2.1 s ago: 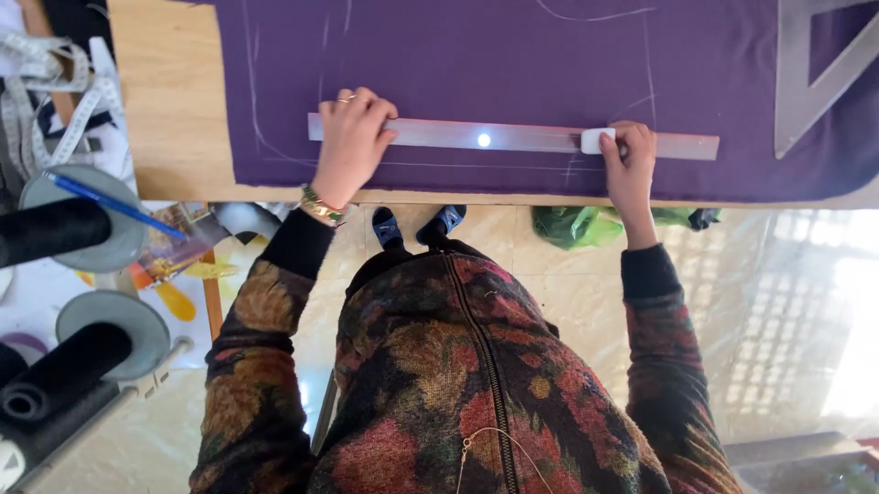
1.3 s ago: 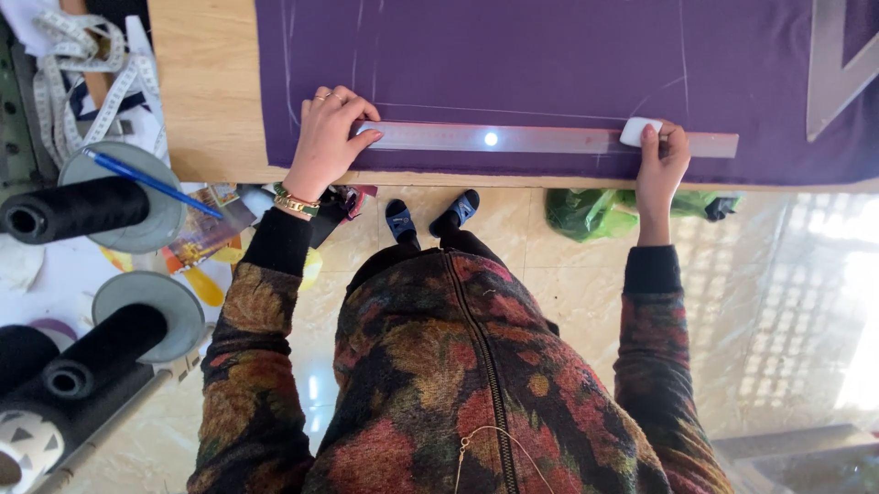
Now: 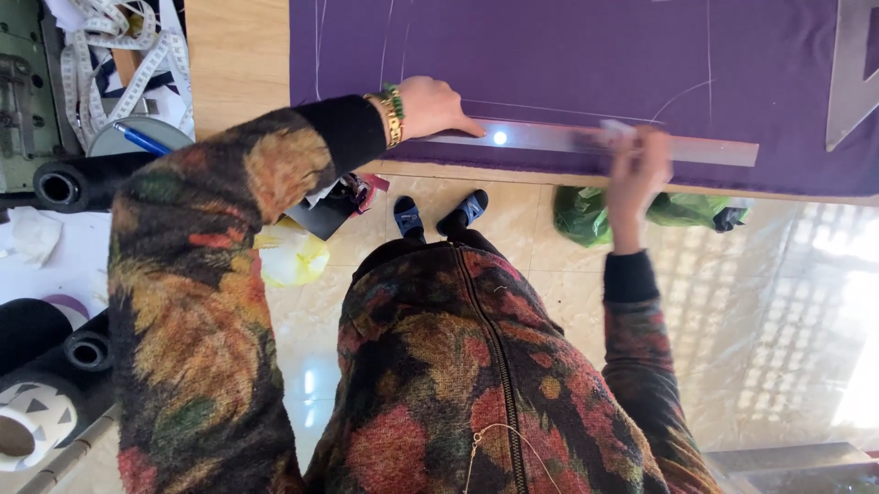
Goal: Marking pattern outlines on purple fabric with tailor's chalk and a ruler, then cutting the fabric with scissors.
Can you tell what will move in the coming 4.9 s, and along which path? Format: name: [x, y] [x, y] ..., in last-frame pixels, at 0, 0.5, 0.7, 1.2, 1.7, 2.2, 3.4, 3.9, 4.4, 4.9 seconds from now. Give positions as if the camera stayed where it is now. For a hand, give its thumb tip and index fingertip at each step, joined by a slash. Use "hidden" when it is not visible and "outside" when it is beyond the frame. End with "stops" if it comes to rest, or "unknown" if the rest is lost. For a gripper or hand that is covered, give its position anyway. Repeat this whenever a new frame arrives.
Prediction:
long clear ruler with red edge: [538, 139] [545, 138] [548, 138] [557, 140] [552, 146] [551, 142] [300, 37] outside outside [301, 0]
white tailor's chalk: [617, 132] [420, 148] [472, 154] [563, 167] [560, 168] [666, 174] [415, 109] outside outside outside
left hand: [450, 120]/[483, 129] [463, 124]/[493, 133] [473, 134]/[484, 132] [533, 133]/[528, 141] [559, 139]/[589, 157] [553, 138]/[590, 147] outside [302, 49]/[280, 3] [297, 42]/[281, 3] [304, 47]/[286, 8]
right hand: [630, 131]/[630, 139] [427, 148]/[419, 150] [482, 161]/[466, 154] [556, 172]/[561, 171] [553, 172]/[556, 179] [674, 180]/[674, 188] [417, 100]/[417, 105] outside outside outside

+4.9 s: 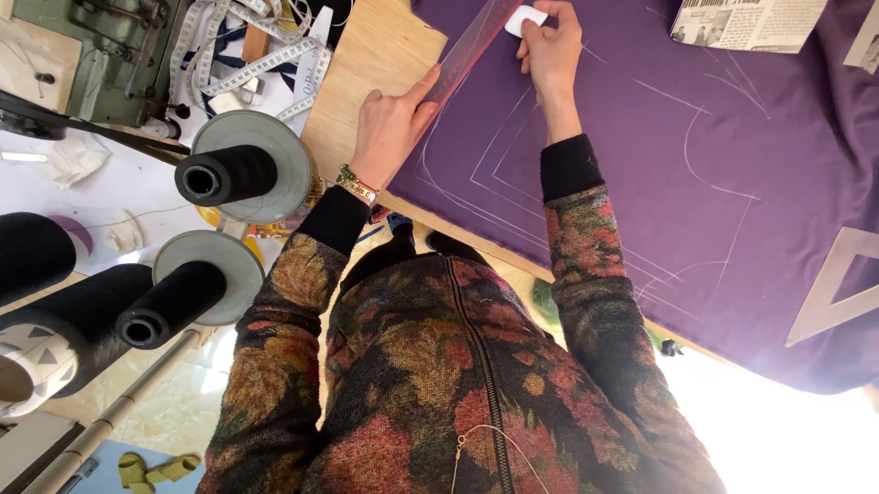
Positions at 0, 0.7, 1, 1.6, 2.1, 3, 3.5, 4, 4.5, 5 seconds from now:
long clear ruler with red edge: [453, 66] [448, 73] [437, 87] [433, 96] [420, 119] [414, 149] [409, 166] [422, 196] [656, 65] [634, 54]
white tailor's chalk: [525, 21] [489, 85] [484, 74] [461, 132] [455, 120] [445, 147] [450, 152] [459, 134] outside [654, 72]
curved orange printed card template: [272, 218] [272, 218] [272, 218] [272, 218] [272, 218] [272, 218] [272, 218] [272, 218] [272, 218] [294, 209]
left hand: [435, 101]/[437, 66] [429, 109]/[431, 73] [425, 121]/[424, 85] [424, 126]/[420, 92] [420, 138]/[416, 103] [418, 153]/[408, 121] [412, 153]/[404, 124] [427, 116]/[419, 87] [363, 211]/[360, 211] [337, 212]/[329, 204]
right hand: [529, 22]/[534, 10] [491, 86]/[493, 73] [488, 74]/[489, 63] [466, 130]/[461, 118] [459, 120]/[456, 111] [449, 142]/[442, 137] [453, 145]/[442, 142] [462, 134]/[449, 129] outside [662, 69]/[667, 80]

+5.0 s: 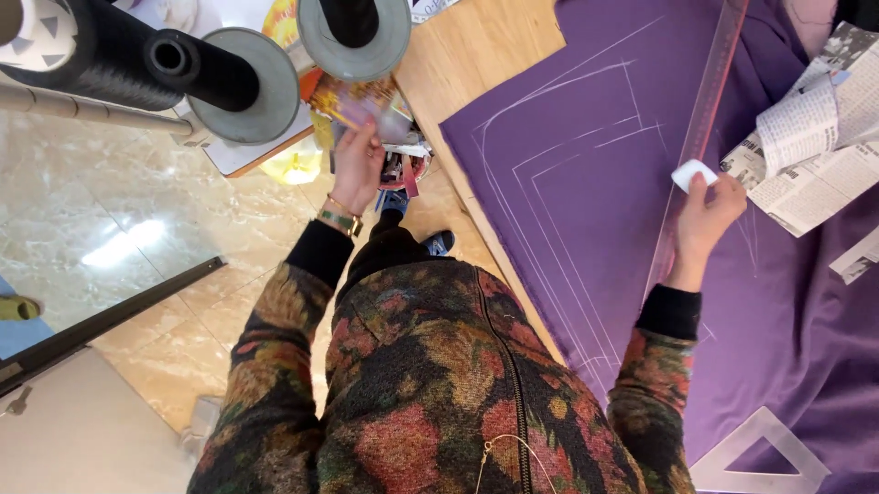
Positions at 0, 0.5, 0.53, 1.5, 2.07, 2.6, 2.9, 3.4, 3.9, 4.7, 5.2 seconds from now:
long clear ruler with red edge: [698, 137] [686, 176] stops
white tailor's chalk: [694, 176] [478, 209] [467, 217] [545, 183] [543, 184] [545, 181] [545, 189] [558, 190] [557, 189] [571, 173] [489, 134]
curved orange printed card template: [341, 93] [406, 187] [410, 195] [531, 160] [528, 161] [532, 159] [530, 161] [528, 172] [529, 175] [530, 181] [533, 184]
left hand: [374, 125]/[371, 114] [416, 241]/[416, 233] [416, 246]/[417, 239] [520, 235]/[525, 184] [519, 231]/[522, 184] [530, 185]/[523, 176] [526, 173]/[531, 150] [529, 171]/[526, 151] [530, 170]/[527, 150] [529, 172]/[527, 157] [523, 171]/[527, 167]
right hand: [701, 176]/[699, 188] [481, 208]/[482, 210] [472, 215]/[473, 217] [546, 181]/[553, 192] [543, 180]/[552, 191] [545, 182]/[554, 192] [545, 189]/[553, 195] [559, 189]/[572, 195] [558, 189]/[569, 192] [572, 167]/[572, 174] [502, 118]/[497, 130]

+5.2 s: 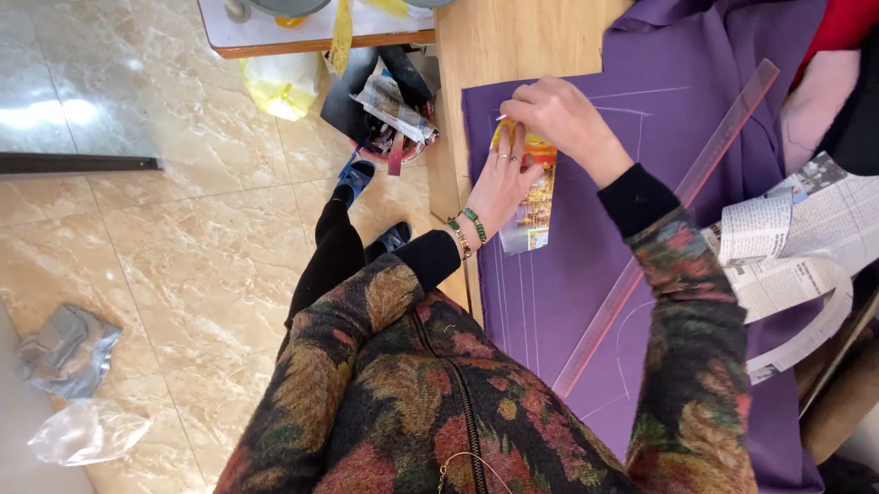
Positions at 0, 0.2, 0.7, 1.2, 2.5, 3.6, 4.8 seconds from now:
white tailor's chalk: [504, 117] [501, 123] [522, 108] [522, 105] [524, 227] [500, 144] [514, 191]
left hand: [518, 171]/[524, 167] [520, 171]/[524, 167] [520, 173]/[524, 166] [523, 177]/[527, 165] [555, 156]/[536, 144] [489, 168]/[538, 150] [484, 167]/[539, 147]
right hand: [522, 107]/[514, 114] [518, 105]/[508, 116] [534, 93]/[535, 110] [524, 101]/[531, 103] [520, 232]/[545, 222] [501, 168]/[496, 140] [513, 220]/[507, 180]

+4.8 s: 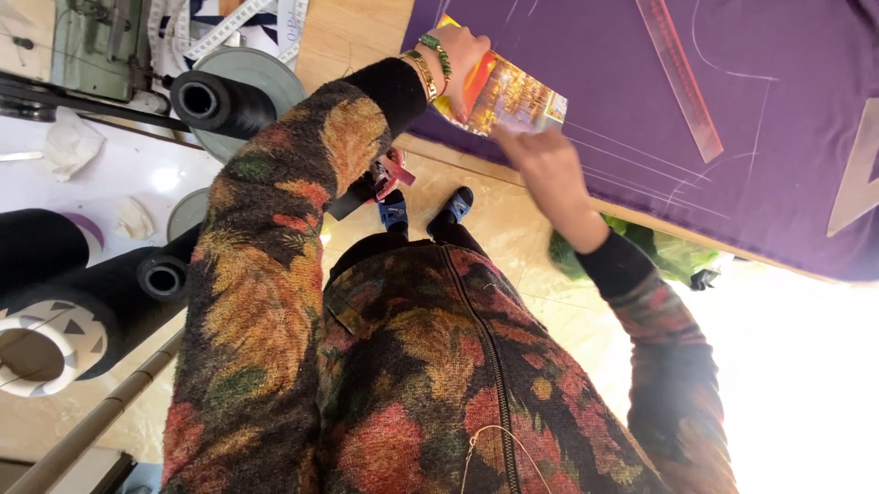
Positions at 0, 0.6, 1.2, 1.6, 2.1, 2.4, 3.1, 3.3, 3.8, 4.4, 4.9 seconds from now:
long clear ruler with red edge: [665, 38] [665, 38] [665, 38] outside outside [599, 30] [525, 41] [529, 36] [529, 41] [504, 73] [505, 81]
white tailor's chalk: [511, 128] [540, 96] [797, 84] [663, 87] [636, 93] [538, 162] outside outside outside outside [538, 9]
curved orange printed card template: [497, 88] [499, 90] [793, 41] [802, 55] stops
left hand: [464, 127]/[472, 55] [463, 122]/[468, 48] [491, 118]/[481, 123] [539, 123]/[528, 124] [581, 29]/[565, 25] outside [478, 86]/[480, 46] stops
right hand: [537, 141]/[498, 130] [545, 86]/[547, 98] [806, 80]/[802, 91] [673, 81]/[676, 82] [654, 88]/[651, 94] [547, 156]/[541, 161] outside outside outside outside [540, 11]/outside

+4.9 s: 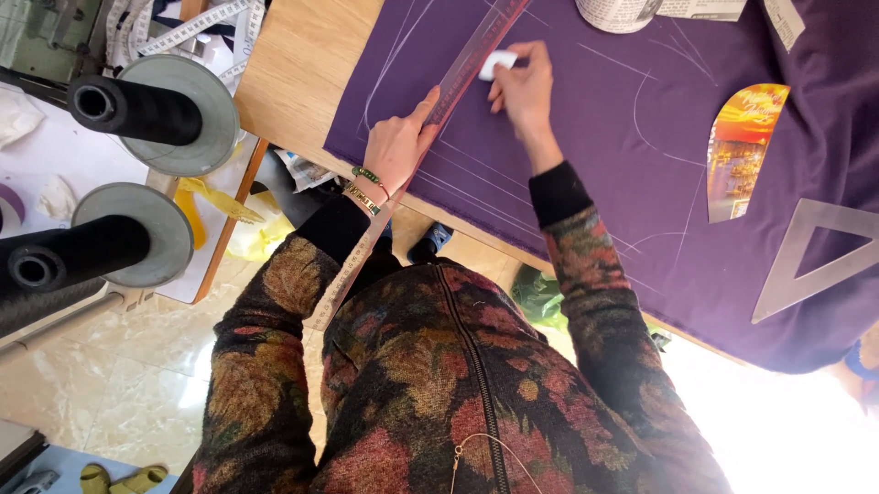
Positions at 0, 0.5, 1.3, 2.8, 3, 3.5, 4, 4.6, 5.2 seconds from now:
long clear ruler with red edge: [429, 129] [420, 139] [422, 142] [393, 121] [398, 133] [411, 138] stops
white tailor's chalk: [497, 65] [505, 56] [478, 111] [541, 216] [549, 206] [486, 150] [485, 151] [479, 151] [491, 96]
left hand: [434, 124]/[435, 87] [432, 125]/[433, 86] [437, 128]/[435, 90] [366, 98]/[367, 94] [363, 106]/[356, 102] [341, 87]/[333, 96] [338, 84]/[332, 94] stops
right hand: [499, 67]/[509, 55] [510, 60]/[515, 46] [480, 110]/[485, 99] [545, 216]/[547, 221] [552, 208]/[559, 212] [490, 149]/[489, 151] [490, 152]/[488, 154] [483, 150]/[482, 154] [502, 96]/[499, 98]

